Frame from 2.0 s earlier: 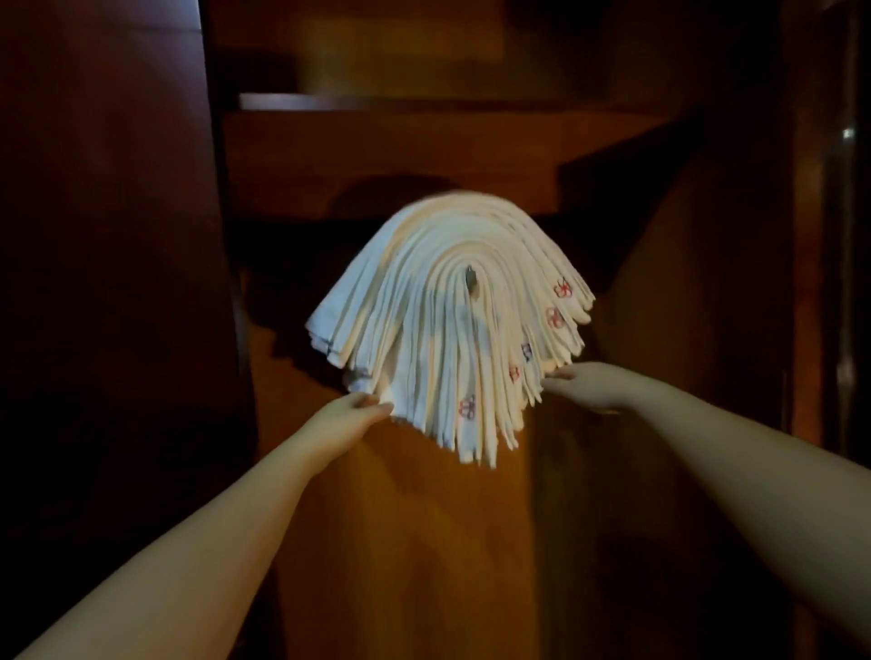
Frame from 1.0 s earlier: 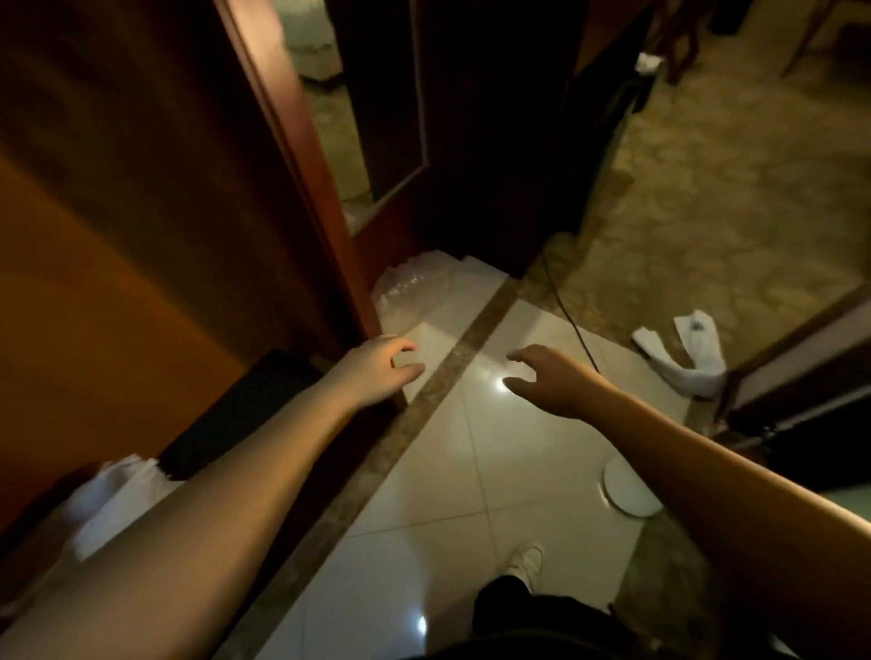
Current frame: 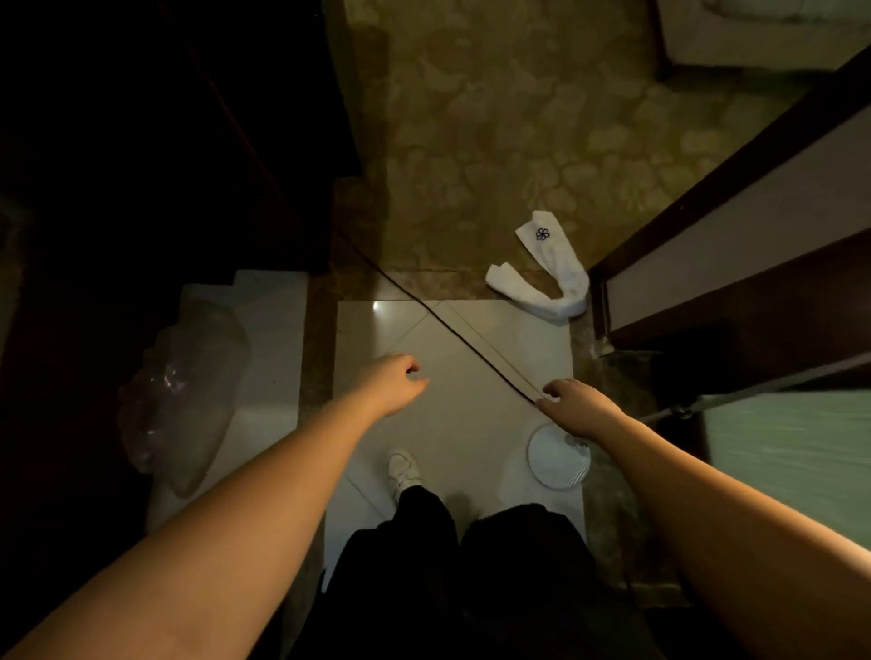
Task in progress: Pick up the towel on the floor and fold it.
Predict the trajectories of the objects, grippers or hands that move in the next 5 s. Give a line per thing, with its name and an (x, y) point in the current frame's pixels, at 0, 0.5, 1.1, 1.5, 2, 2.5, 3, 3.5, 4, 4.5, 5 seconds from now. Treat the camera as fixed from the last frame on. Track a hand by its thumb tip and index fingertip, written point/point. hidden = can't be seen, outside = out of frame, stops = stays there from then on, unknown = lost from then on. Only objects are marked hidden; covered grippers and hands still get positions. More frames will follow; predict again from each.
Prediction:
white towel with blue flower logo: (566, 283) (566, 283) (568, 289) (566, 293) (509, 267) (403, 306) outside hidden hidden hidden hidden
left hand: (426, 377)/(417, 364) (471, 284)/(465, 288) (500, 287)/(493, 281) (496, 302)/(494, 303) (485, 264)/(488, 262) (395, 247)/(401, 240) outside unknown
right hand: (535, 400)/(544, 392) (531, 304)/(538, 303) (505, 297)/(518, 278) (505, 305)/(509, 304) (503, 262)/(506, 257) (417, 255)/(412, 215) outside unknown

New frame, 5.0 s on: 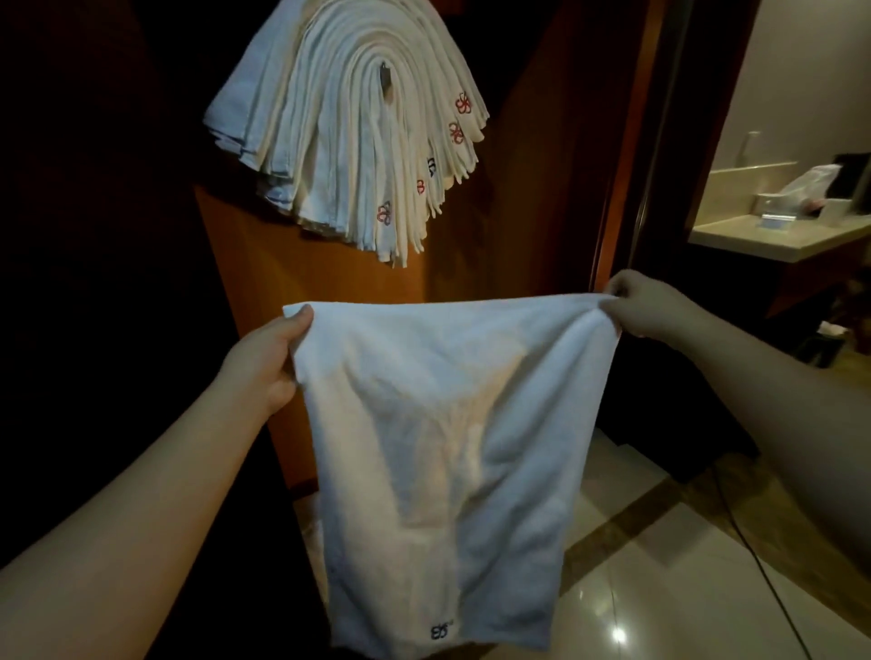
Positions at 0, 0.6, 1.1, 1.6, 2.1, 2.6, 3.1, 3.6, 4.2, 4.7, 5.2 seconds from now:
white towel with blue flower logo: (446, 456) (446, 474) (489, 471) (435, 457) (434, 440) (473, 445) (487, 484) (513, 539) (575, 611) (554, 540) (608, 517)
left hand: (314, 312)/(325, 314) (409, 306)/(428, 311) (458, 298)/(476, 301) (409, 297)/(433, 302) (356, 302)/(376, 299) (368, 301)/(387, 303) (403, 341)/(423, 340) (425, 455)/(446, 453) (553, 495)/(545, 474) (516, 489)/(521, 455) (568, 379)/(547, 378)
right hand: (599, 302)/(602, 293) (449, 321)/(441, 325) (439, 288)/(452, 303) (508, 410)/(506, 411) (521, 313)/(526, 298) (557, 283)/(544, 294) (563, 359)/(526, 363) (549, 438)/(523, 452) (565, 470)/(510, 457) (550, 417)/(521, 426) (585, 326)/(552, 349)

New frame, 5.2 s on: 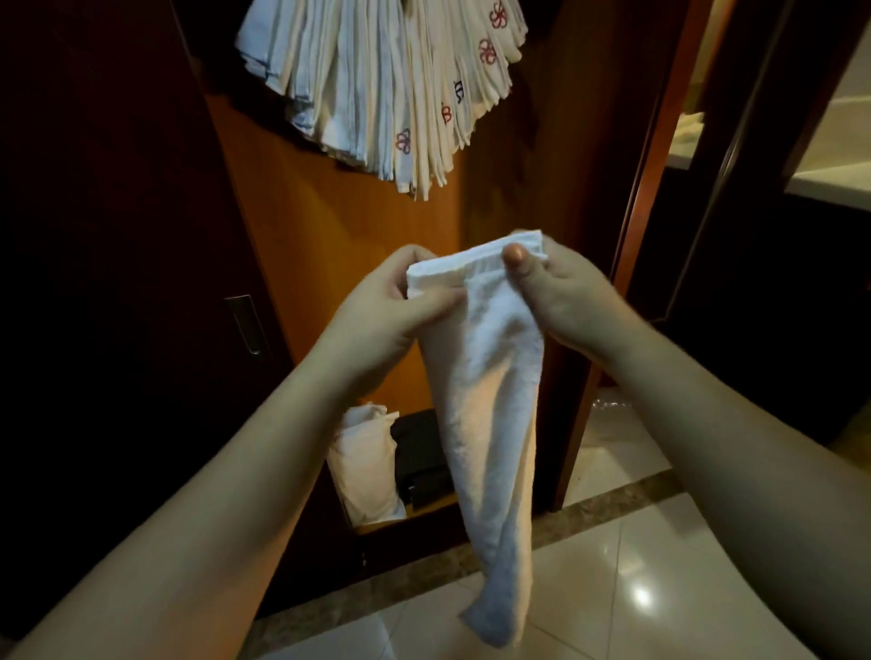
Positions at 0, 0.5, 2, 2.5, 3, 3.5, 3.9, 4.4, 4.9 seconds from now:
white towel with blue flower logo: (487, 415) (459, 432) (444, 356) (455, 378) (470, 402) (506, 407) (518, 339) (519, 316) (457, 120)
left hand: (468, 288)/(448, 285) (467, 354)/(471, 337) (421, 187)/(416, 188) (440, 189)/(436, 197) (446, 222)/(427, 232) (459, 339)/(478, 341) (497, 398)/(502, 373) (477, 408)/(473, 389) (499, 203)/(507, 203)
right hand: (495, 238)/(468, 262) (493, 256)/(462, 277) (487, 354)/(496, 350) (478, 429)/(446, 405) (499, 428)/(453, 417) (526, 268)/(482, 287) (573, 193)/(529, 214) (592, 107)/(543, 145) (414, 14)/(427, 113)

